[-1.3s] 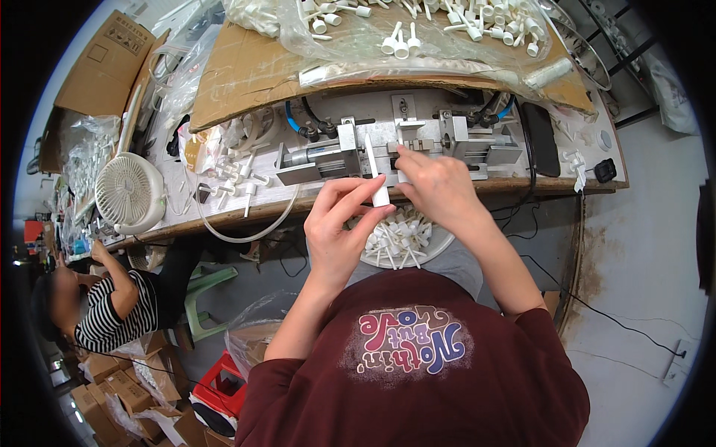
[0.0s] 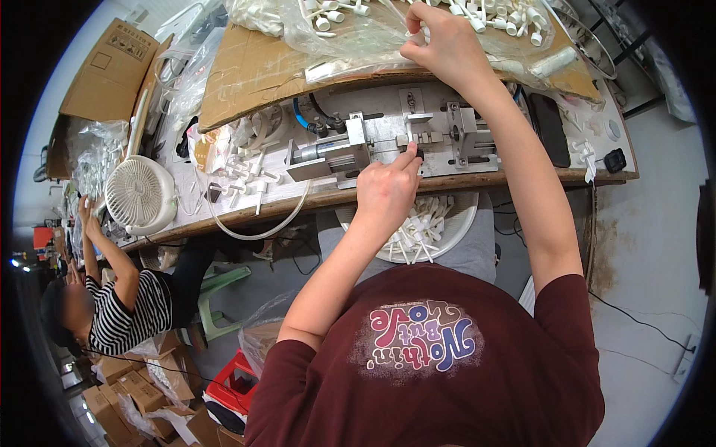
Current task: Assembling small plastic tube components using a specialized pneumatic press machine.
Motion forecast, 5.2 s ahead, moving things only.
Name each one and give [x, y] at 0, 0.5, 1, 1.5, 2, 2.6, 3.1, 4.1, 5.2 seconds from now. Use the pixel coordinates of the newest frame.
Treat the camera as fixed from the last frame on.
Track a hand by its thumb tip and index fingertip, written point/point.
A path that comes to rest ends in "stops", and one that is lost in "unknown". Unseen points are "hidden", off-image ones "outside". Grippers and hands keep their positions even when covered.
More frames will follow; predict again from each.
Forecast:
white plastic tube piece: [412, 143] [433, 181] [415, 153] [413, 143] hidden hidden hidden hidden hidden
white plastic tube piece: hidden [458, 111] [470, 176] [467, 177] [447, 164] [416, 156] [410, 137] [415, 162] hidden
white plastic tube piece: hidden [466, 135] [488, 175] [472, 169] [464, 180] [474, 172] [481, 181] [466, 171] [409, 138]
left hand: [415, 178]/[417, 161] [433, 196]/[424, 165] [418, 187]/[420, 166] [418, 180]/[418, 162] [436, 197]/[439, 171] [417, 190]/[419, 171] [416, 179]/[418, 163] [418, 205]/[420, 187] [426, 245]/[425, 227]
right hand: [412, 45]/[420, 30] [447, 143]/[458, 134] [472, 175]/[469, 165] [478, 175]/[466, 164] [454, 171]/[447, 159] [465, 168]/[455, 157] [455, 212]/[476, 144] [450, 200]/[457, 174] [418, 181]/[417, 170]

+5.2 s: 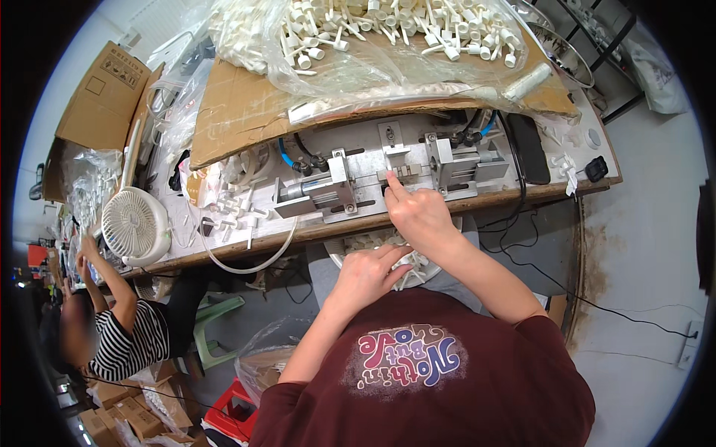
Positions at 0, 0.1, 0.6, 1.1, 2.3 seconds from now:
white plastic tube piece: [389, 167] [389, 166] [393, 213] hidden hidden
left hand: [409, 269]/[408, 252] [408, 269]/[407, 253] [391, 261]/[391, 253] [373, 263]/[376, 249] [373, 265]/[376, 253]
right hand: [400, 208]/[398, 197] [399, 206]/[398, 195] [392, 231]/[396, 214] [335, 40]/[349, 31] [346, 61]/[364, 39]

